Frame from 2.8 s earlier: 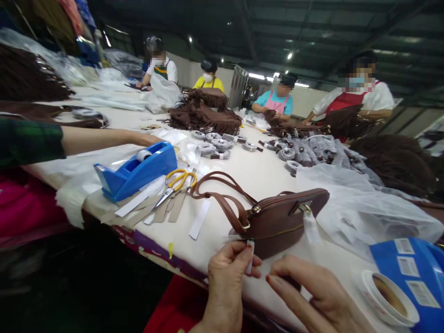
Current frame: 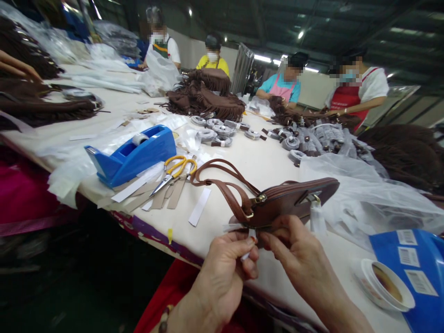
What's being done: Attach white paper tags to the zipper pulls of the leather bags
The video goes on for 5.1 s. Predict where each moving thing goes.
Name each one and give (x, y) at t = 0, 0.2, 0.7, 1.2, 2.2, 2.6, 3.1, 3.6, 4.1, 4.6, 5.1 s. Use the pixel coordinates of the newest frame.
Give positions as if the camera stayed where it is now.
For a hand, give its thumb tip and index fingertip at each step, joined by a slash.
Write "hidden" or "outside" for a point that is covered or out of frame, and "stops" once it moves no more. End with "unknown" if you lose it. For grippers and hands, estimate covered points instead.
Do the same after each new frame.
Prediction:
small brown leather bag with long strap: (288, 203) (290, 206) (288, 206) (288, 207) (284, 207) (283, 207) (284, 207) (286, 207) (289, 211) stops
folded white paper tag: (249, 244) (250, 248) (254, 248) (254, 250) (250, 240) (250, 237) (251, 237) (249, 249) (251, 254) (253, 258) (254, 259)
left hand: (257, 245)/(255, 242) (255, 247)/(254, 242) (258, 245)/(258, 244) (260, 244)/(256, 247) (250, 250)/(256, 235) (254, 255)/(257, 241) (251, 250)/(253, 233) (255, 240)/(254, 251) (258, 251)/(255, 250) (260, 250)/(258, 259) (262, 249)/(259, 258)
right hand: (263, 232)/(268, 230) (259, 233)/(267, 237) (250, 236)/(265, 234) (253, 233)/(265, 240) (252, 251)/(251, 243) (252, 247)/(252, 246) (258, 239)/(259, 245) (264, 234)/(259, 237) (251, 239)/(253, 249) (255, 252)/(254, 253) (259, 250)/(256, 250)

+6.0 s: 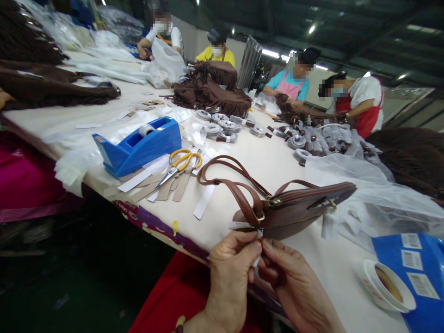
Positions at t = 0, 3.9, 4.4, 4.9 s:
small brown leather bag with long strap: (300, 209) (348, 197) (343, 198) (344, 198)
white paper tag: hidden (419, 232) (357, 264) (347, 261)
left hand: (259, 242)/(260, 240) (369, 226)/(343, 235) (352, 223)/(353, 238) (354, 224)/(359, 237)
right hand: (263, 243)/(261, 256) (424, 231)/(421, 242) (365, 259)/(355, 271) (354, 255)/(344, 265)

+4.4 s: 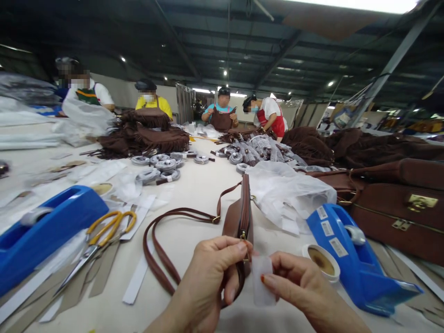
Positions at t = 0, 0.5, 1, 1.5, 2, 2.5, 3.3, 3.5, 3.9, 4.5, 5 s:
white paper tag: (262, 280) (254, 283) (248, 267) (254, 256) (253, 254) (247, 258) (246, 259) (246, 260) (246, 260) (245, 261) (241, 256)
left hand: (248, 243)/(255, 256) (249, 244)/(255, 254) (231, 236)/(240, 252) (245, 245)/(246, 258) (245, 237)/(245, 251) (246, 239)/(241, 251) (248, 248)/(248, 252) (250, 251)/(252, 254) (249, 251)/(250, 255) (251, 258)/(246, 252) (247, 250)/(243, 248)
right hand: (261, 275)/(268, 286) (252, 276)/(258, 286) (250, 256)/(258, 276) (252, 243)/(247, 258) (251, 240)/(242, 245) (246, 236)/(246, 247) (256, 241)/(249, 240) (255, 241)/(248, 241) (253, 237)/(250, 244) (246, 242)/(252, 241) (250, 233)/(248, 231)

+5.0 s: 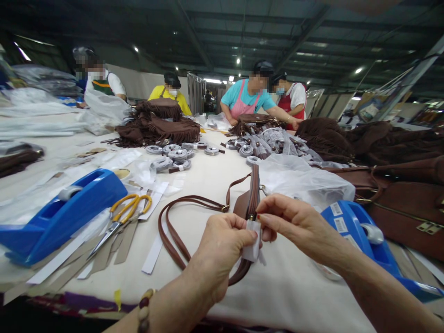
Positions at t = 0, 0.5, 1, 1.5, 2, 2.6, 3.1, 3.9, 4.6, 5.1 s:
small brown leather bag with long strap: (248, 204) (248, 204) (248, 203) (249, 204) (250, 203) (247, 204) (248, 206) (258, 209) (261, 212) (250, 206)
left hand: (258, 236)/(254, 234) (263, 240)/(254, 237) (259, 248)/(258, 238) (255, 253)/(260, 241) (263, 235)/(261, 237) (252, 235)/(258, 240) (252, 228)/(255, 239) (259, 232)/(262, 242) (267, 236)/(265, 244) (259, 231)/(261, 236)
right hand: (261, 220)/(259, 218) (263, 227)/(253, 231) (264, 226)/(252, 232) (264, 226)/(252, 233) (262, 225)/(255, 232) (255, 224)/(244, 227) (262, 222)/(250, 213) (403, 260)/(402, 266) (422, 331)/outside (266, 230)/(267, 246)

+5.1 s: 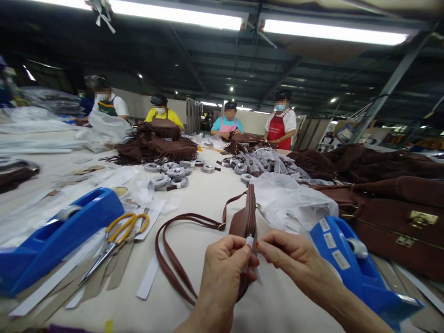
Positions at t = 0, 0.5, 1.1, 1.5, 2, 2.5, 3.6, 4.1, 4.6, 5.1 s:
small brown leather bag with long strap: (244, 222) (241, 222) (243, 222) (250, 223) (252, 226) (255, 226) (240, 230) (238, 232) (237, 234) (235, 236)
left hand: (252, 245)/(254, 251) (248, 246)/(252, 258) (250, 247)/(252, 253) (251, 254)/(256, 249) (255, 258)/(253, 251) (253, 256)/(254, 255) (241, 252)/(246, 258) (243, 255)/(249, 259) stops
right hand: (258, 244)/(260, 259) (247, 238)/(255, 252) (248, 239)/(259, 252) (258, 247)/(253, 250) (251, 246)/(259, 247) (243, 243)/(255, 252) (238, 232)/(232, 239) (233, 228)/(229, 239) (239, 234)/(233, 240) (242, 231)/(234, 241)

